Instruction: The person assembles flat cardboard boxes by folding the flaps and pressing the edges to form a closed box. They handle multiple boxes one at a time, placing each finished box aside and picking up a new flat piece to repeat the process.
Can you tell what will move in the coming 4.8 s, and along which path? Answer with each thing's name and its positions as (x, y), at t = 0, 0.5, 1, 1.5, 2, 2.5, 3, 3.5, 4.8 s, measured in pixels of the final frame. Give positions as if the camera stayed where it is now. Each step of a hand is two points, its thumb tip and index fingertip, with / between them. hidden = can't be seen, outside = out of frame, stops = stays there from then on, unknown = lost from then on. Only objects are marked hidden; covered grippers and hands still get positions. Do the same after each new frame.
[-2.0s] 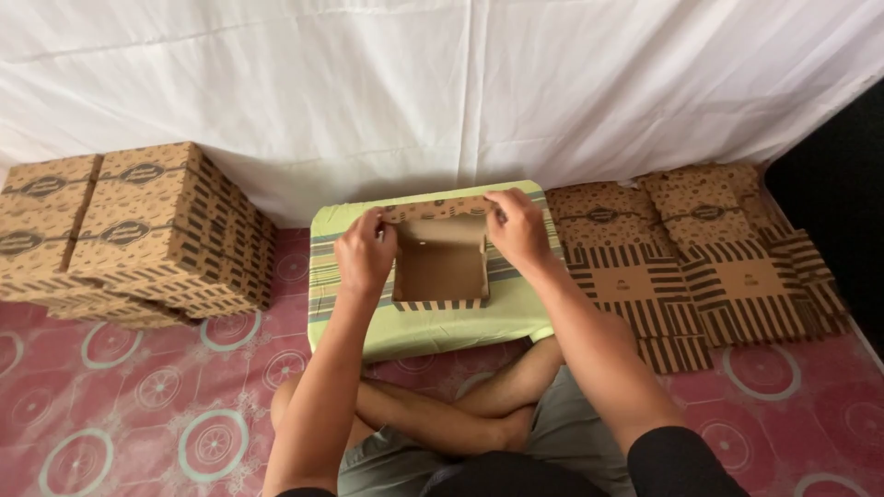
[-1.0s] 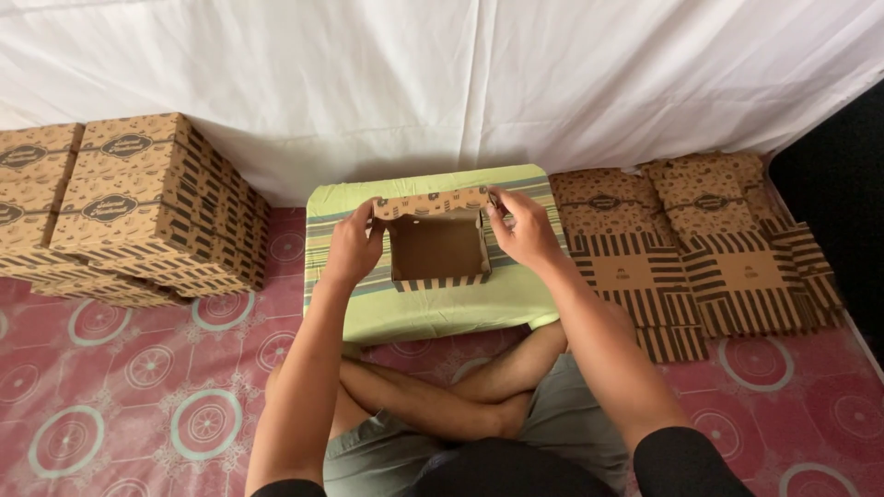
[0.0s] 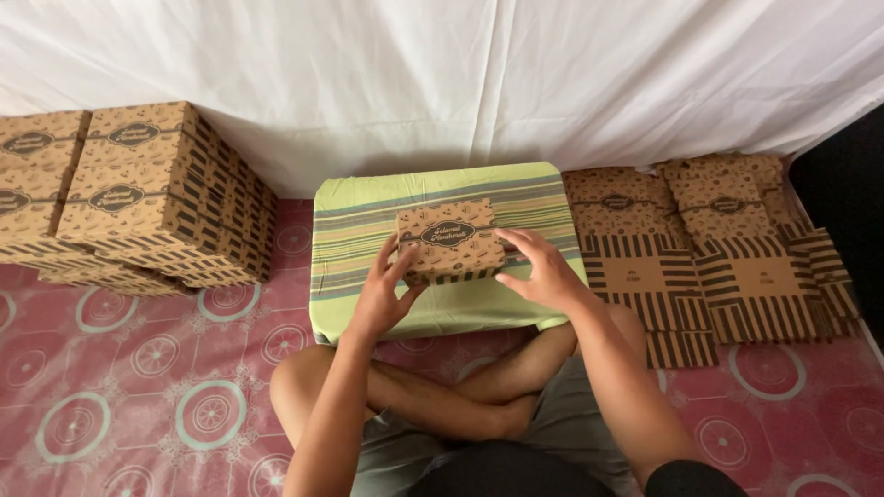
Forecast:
left hand: (423, 286)/(417, 246) (425, 280)/(392, 252) (408, 282)/(410, 273) (412, 279)/(412, 275) (410, 279)/(413, 277) (420, 273)/(424, 270) stops
right hand: (500, 278)/(496, 231) (494, 272)/(495, 245) (500, 265)/(502, 260) (443, 277)/(434, 272) (434, 273)/(428, 279) (437, 268)/(432, 275) (448, 265)/(444, 272) (465, 260)/(457, 263) (492, 251)/(492, 246)

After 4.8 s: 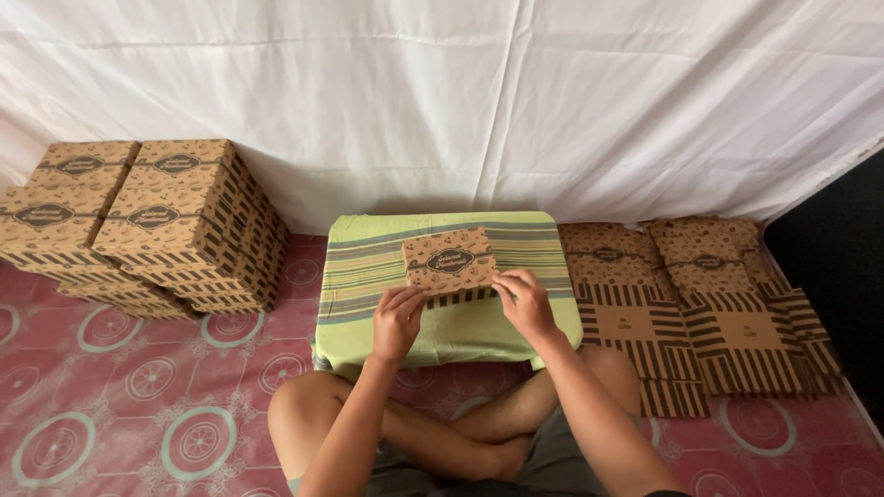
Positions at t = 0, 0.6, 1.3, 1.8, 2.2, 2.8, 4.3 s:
printed brown cardboard box: (450, 264) (433, 288) (435, 285) (435, 284) (436, 286) (435, 286) (443, 284)
left hand: (427, 297)/(428, 295) (390, 276)/(377, 266) (388, 274)/(385, 264) (393, 277)/(388, 265) (393, 276)/(386, 267) (391, 276)/(384, 269) (405, 264)/(396, 255)
right hand: (493, 285)/(492, 281) (443, 353)/(442, 338) (443, 257)/(445, 259) (428, 241)/(427, 239) (440, 251)/(438, 248) (454, 261)/(458, 239) (494, 285)/(511, 279)

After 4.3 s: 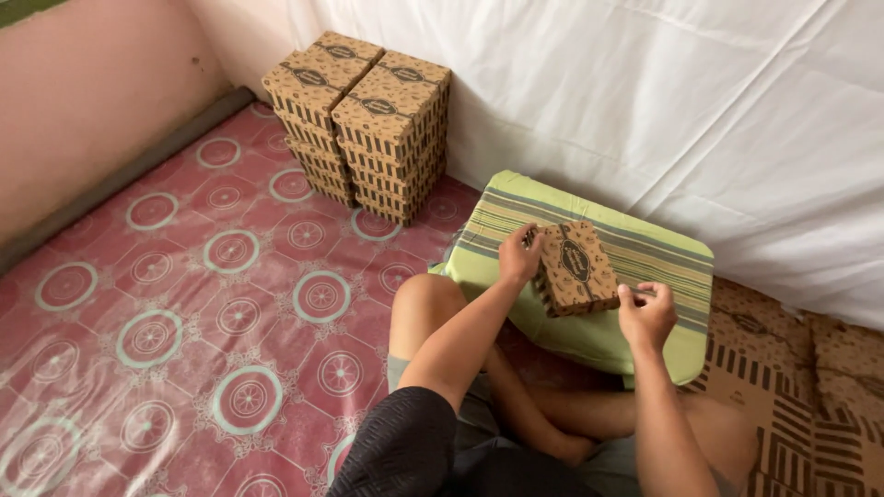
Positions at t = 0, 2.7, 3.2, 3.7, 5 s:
printed brown cardboard box: (575, 265) (447, 186) (449, 181) (452, 160) (452, 160)
left hand: (542, 234)/(533, 224) (466, 205)/(451, 219) (440, 195)/(442, 198) (472, 224)/(450, 209) (453, 238)/(429, 222)

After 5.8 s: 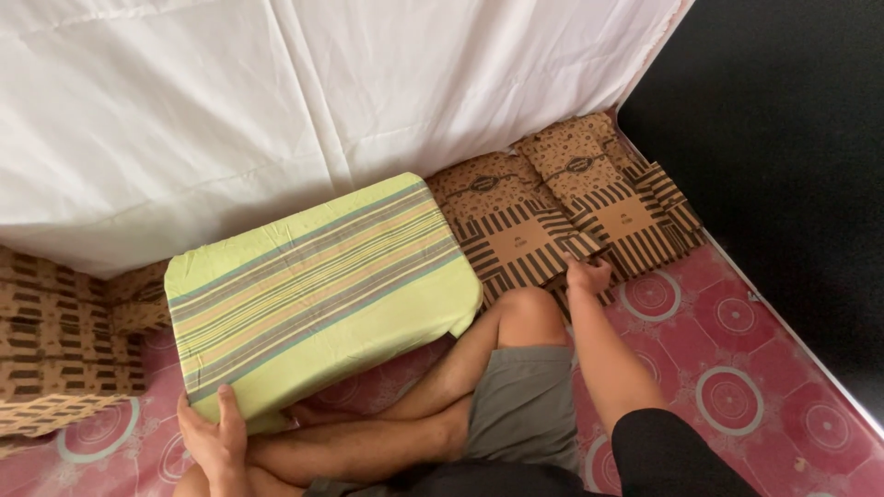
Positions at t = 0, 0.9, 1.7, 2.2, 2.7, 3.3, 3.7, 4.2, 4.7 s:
flat printed cardboard box blank: (508, 218) (507, 222) (502, 217) (504, 187) (517, 174) (555, 161) (515, 168) (495, 195) (594, 144)
right hand: (569, 252)/(597, 261) (579, 257)/(586, 253) (558, 259)/(542, 246) (579, 204)/(578, 208) (604, 181)/(593, 178) (613, 173)/(612, 171) (581, 198)/(580, 195) (524, 275)/(518, 268) (724, 151)/(718, 143)

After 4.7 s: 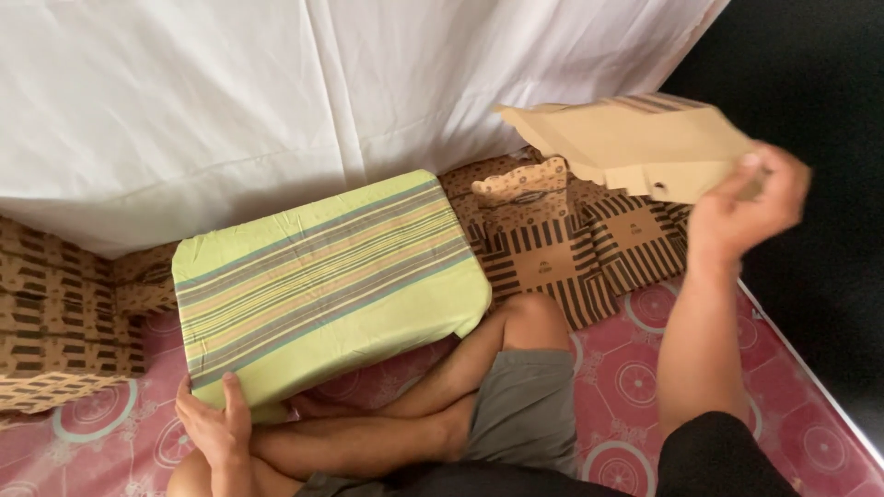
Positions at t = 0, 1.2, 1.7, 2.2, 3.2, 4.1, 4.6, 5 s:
flat printed cardboard box blank: (628, 145) (433, 183) (361, 297) (359, 297) (342, 269) stops
left hand: (228, 375)/(185, 377) (323, 374)/(326, 341) (300, 382)/(277, 365) (304, 433)/(320, 384) (300, 268)/(272, 252) (259, 223)/(267, 225) (261, 203)/(261, 205) (258, 190)/(264, 191)
right hand: (759, 160)/(752, 152) (520, 276)/(521, 266) (420, 407)/(422, 390) (476, 334)/(445, 317) (412, 305)/(409, 281) stops

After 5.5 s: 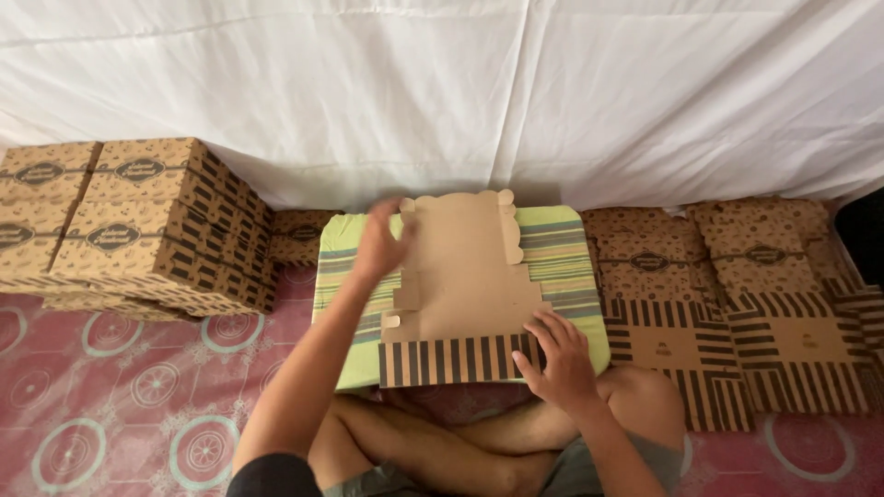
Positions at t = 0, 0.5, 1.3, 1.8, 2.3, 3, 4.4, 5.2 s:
flat printed cardboard box blank: (460, 287) (457, 293) (450, 271) stops
left hand: (416, 230)/(404, 207) (456, 384)/(452, 348) (546, 374)/(534, 313) (444, 361)/(432, 316) (482, 362)/(449, 304) (452, 362)/(435, 316) (411, 380)/(383, 313) (397, 381)/(376, 315)
right hand: (516, 355)/(524, 327) (513, 344)/(525, 321) (510, 374)/(513, 303) (492, 385)/(513, 300) (496, 382)/(516, 298) (499, 382)/(515, 297) (482, 377)/(512, 296) (416, 347)/(449, 292)

